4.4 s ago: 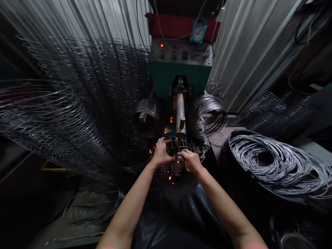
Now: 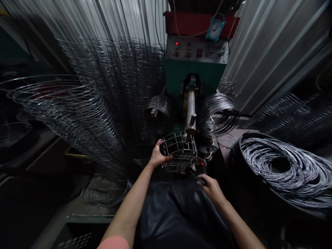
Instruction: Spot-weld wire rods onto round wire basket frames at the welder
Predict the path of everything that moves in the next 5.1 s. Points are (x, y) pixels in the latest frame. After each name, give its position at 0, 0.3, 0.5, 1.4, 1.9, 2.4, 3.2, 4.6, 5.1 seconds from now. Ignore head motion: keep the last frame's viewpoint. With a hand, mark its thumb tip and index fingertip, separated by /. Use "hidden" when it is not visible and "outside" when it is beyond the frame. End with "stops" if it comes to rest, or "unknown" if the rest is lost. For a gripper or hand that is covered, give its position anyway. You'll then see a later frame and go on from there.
round wire basket frame: (178, 150) (179, 160) (181, 162) (183, 159) (184, 152) (183, 146) (179, 146) (183, 157) (185, 151)
bunch of short wire rods: (201, 181) (185, 167) (186, 165) (188, 162) (189, 152) (203, 180) (211, 194) (188, 161) (189, 151)
left hand: (173, 158)/(165, 141) (176, 170)/(175, 150) (180, 171)/(180, 151) (181, 163)/(181, 144) (184, 155)/(181, 138) (182, 148)/(179, 133) (170, 156)/(163, 138) (179, 163)/(180, 144) (181, 156)/(179, 138)
right hand: (199, 184)/(196, 181) (185, 169)/(182, 170) (185, 166)/(182, 163) (189, 165)/(184, 162) (187, 155)/(185, 152) (202, 179)/(201, 174) (210, 193)/(207, 190) (190, 164)/(184, 161) (189, 155)/(184, 153)

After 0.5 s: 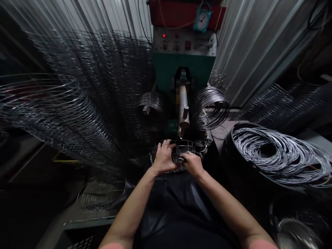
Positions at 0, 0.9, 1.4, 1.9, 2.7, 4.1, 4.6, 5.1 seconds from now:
round wire basket frame: (177, 156) (179, 153) (179, 146) (178, 141) (175, 141) (179, 152) (180, 145) (179, 139)
bunch of short wire rods: (183, 158) (184, 156) (185, 146) (200, 171) (208, 183) (184, 154) (184, 145) (204, 166)
left hand: (176, 164)/(175, 145) (177, 157)/(176, 139) (179, 150)/(176, 133) (177, 143)/(173, 128) (166, 152)/(158, 134) (175, 157)/(174, 138) (177, 150)/(174, 133) (176, 142)/(171, 127)
right hand: (182, 159)/(178, 157) (186, 158)/(180, 156) (183, 148)/(180, 147) (199, 170)/(197, 166) (206, 182)/(204, 180) (186, 158)/(180, 155) (184, 149)/(180, 147) (203, 166)/(201, 162)

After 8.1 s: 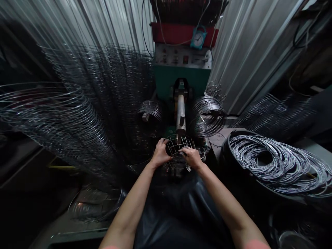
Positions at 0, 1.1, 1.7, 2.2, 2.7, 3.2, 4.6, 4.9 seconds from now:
round wire basket frame: (177, 152) (177, 145) (175, 145) (173, 164) (174, 166) (175, 161) (178, 156) (177, 160)
bunch of short wire rods: (183, 152) (206, 180) (213, 179) (193, 180) (180, 169) (179, 164) (201, 171) (199, 163)
left hand: (171, 157)/(168, 140) (171, 150)/(170, 134) (166, 158)/(158, 138) (166, 171)/(160, 150) (170, 172)/(170, 150) (171, 167)/(171, 147) (173, 156)/(171, 139) (173, 162)/(171, 143)
right hand: (181, 154)/(178, 152) (205, 177)/(205, 176) (207, 180)/(207, 178) (190, 182)/(185, 183) (177, 172)/(174, 168) (182, 167)/(175, 165) (196, 168)/(194, 168) (195, 160)/(193, 160)

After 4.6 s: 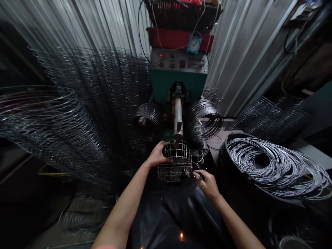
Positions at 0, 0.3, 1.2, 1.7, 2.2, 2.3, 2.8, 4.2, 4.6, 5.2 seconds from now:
round wire basket frame: (175, 160) (175, 165) (172, 163) (172, 163) (161, 181) (148, 189) (119, 165) hidden hidden hidden
round wire grid jig: hidden hidden (174, 161) (174, 160) (178, 157) (176, 160) (174, 168) hidden (178, 197) (169, 206)
bunch of short wire rods: (199, 176) (196, 167) hidden hidden hidden hidden hidden hidden (210, 191) (213, 204)
left hand: (170, 160)/(169, 143) (170, 167)/(168, 147) (172, 141)/(166, 145) (170, 144)/(170, 142) (151, 171)/(155, 173) (134, 172)/(138, 172) (115, 155)/(119, 153) (123, 164)/(125, 166) (125, 165)/(128, 167) (149, 187)/(143, 168)
right hand: (194, 172)/(192, 172) (193, 164)/(191, 164) (180, 144)/(181, 146) (182, 139)/(182, 141) (184, 147)/(187, 151) (183, 148)/(186, 153) (177, 160)/(179, 164) unknown

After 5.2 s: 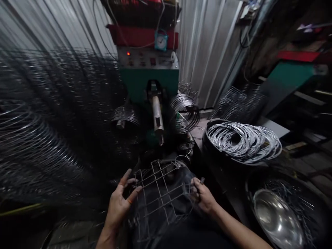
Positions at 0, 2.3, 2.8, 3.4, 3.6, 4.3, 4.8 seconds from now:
round wire grid jig: (162, 197) (169, 200) (169, 199) (169, 200) (168, 199) (168, 199) (167, 203)
large wire ring: hidden (204, 165) (170, 200) (169, 201) (169, 201) (168, 201) (168, 205)
left hand: (139, 185)/(131, 170) (114, 184)/(113, 179) (140, 195)/(143, 191) (144, 199)/(146, 192) (142, 204)/(144, 194) (151, 233)/(139, 200) (75, 204)/(82, 182)
right hand: (193, 180)/(192, 187) (223, 153)/(219, 149) (189, 175)/(187, 175) (190, 183)/(187, 177) (192, 188)/(188, 179) (193, 193)/(190, 182) (186, 171)/(182, 160)

